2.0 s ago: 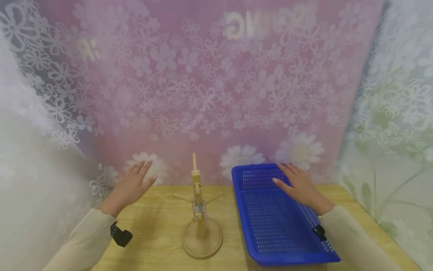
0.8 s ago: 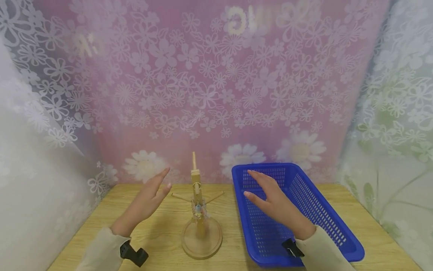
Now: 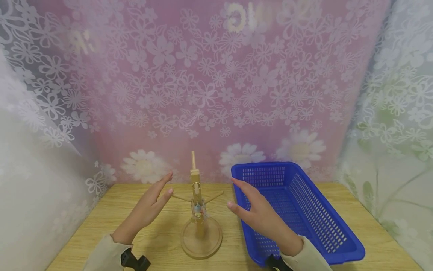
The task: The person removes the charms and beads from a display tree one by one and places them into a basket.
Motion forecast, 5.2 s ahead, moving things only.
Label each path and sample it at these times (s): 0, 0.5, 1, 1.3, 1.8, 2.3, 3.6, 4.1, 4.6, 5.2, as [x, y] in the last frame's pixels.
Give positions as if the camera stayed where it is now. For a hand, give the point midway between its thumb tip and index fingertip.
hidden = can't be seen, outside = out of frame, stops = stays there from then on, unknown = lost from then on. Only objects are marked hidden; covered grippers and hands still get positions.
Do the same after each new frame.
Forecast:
clear bead bracelet: [205, 209] [205, 209] [205, 209] [205, 209] [205, 209] [202, 211] [202, 209] [204, 207] [205, 205] [211, 201]
left hand: [178, 180] [179, 181] [180, 183] [183, 187] [186, 193] stops
right hand: [233, 189] [223, 193] [215, 204] [213, 209] [209, 213] [206, 212] [205, 209] [205, 206] [209, 202] [215, 198]

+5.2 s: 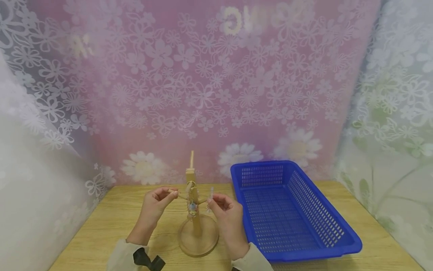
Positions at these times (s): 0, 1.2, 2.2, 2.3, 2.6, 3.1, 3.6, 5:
clear bead bracelet: [210, 199] [225, 190] [246, 176] [249, 175] [251, 175] [254, 179] [260, 182] [268, 200]
right hand: [214, 197] [229, 189] [249, 174] [251, 172] [254, 173] [259, 177] [266, 178] [272, 191]

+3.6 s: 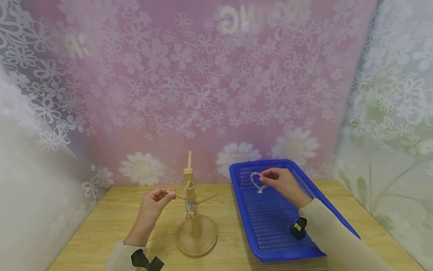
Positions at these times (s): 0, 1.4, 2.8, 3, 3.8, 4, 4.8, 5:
clear bead bracelet: [258, 181] [267, 199] [258, 207] stops
right hand: [264, 178] [270, 190] [250, 189] [245, 191] [229, 197] [225, 197] [210, 203] [208, 204]

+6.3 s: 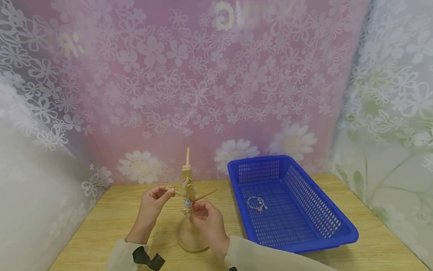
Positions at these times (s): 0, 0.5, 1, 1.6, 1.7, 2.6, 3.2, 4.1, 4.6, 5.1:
keychain with blue charm and figurine: [188, 202] [187, 202] [190, 202] [189, 205] [188, 205] [192, 198] [193, 194] [193, 193] [194, 191] [196, 187]
right hand: [194, 210] [193, 209] [195, 208] [193, 209] [193, 209] [196, 201] [198, 198] [198, 197] [199, 195] [200, 192]

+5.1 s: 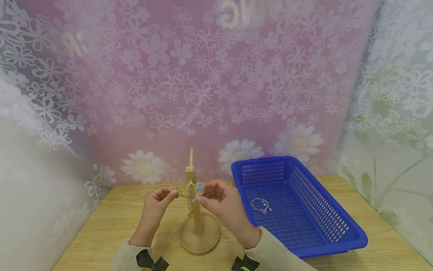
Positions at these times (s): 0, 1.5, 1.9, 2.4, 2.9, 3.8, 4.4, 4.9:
keychain with blue charm and figurine: [200, 188] [205, 182] [207, 181] [225, 178] [248, 171] [263, 164] [267, 166] [265, 170]
left hand: [183, 191] [183, 190] [183, 190] [183, 190] [183, 191] [182, 191] [186, 195] [189, 198]
right hand: [204, 194] [209, 187] [211, 187] [230, 183] [251, 175] [266, 167] [270, 169] [269, 174]

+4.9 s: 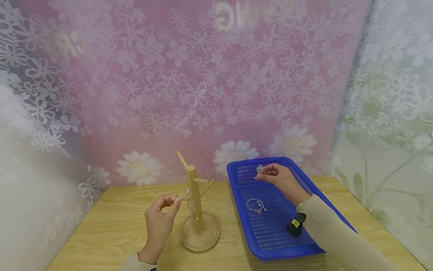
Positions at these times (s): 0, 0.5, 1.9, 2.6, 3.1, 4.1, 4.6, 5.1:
keychain with blue charm and figurine: [260, 170] [262, 174] [262, 202] [268, 216] [268, 216] [268, 216] [268, 216] hidden
left hand: [185, 198] [190, 203] [169, 178] [185, 159] [187, 159] [184, 162] stops
right hand: [264, 174] [266, 177] [269, 203] [268, 201] [265, 194] [252, 189] [236, 187] [224, 188]

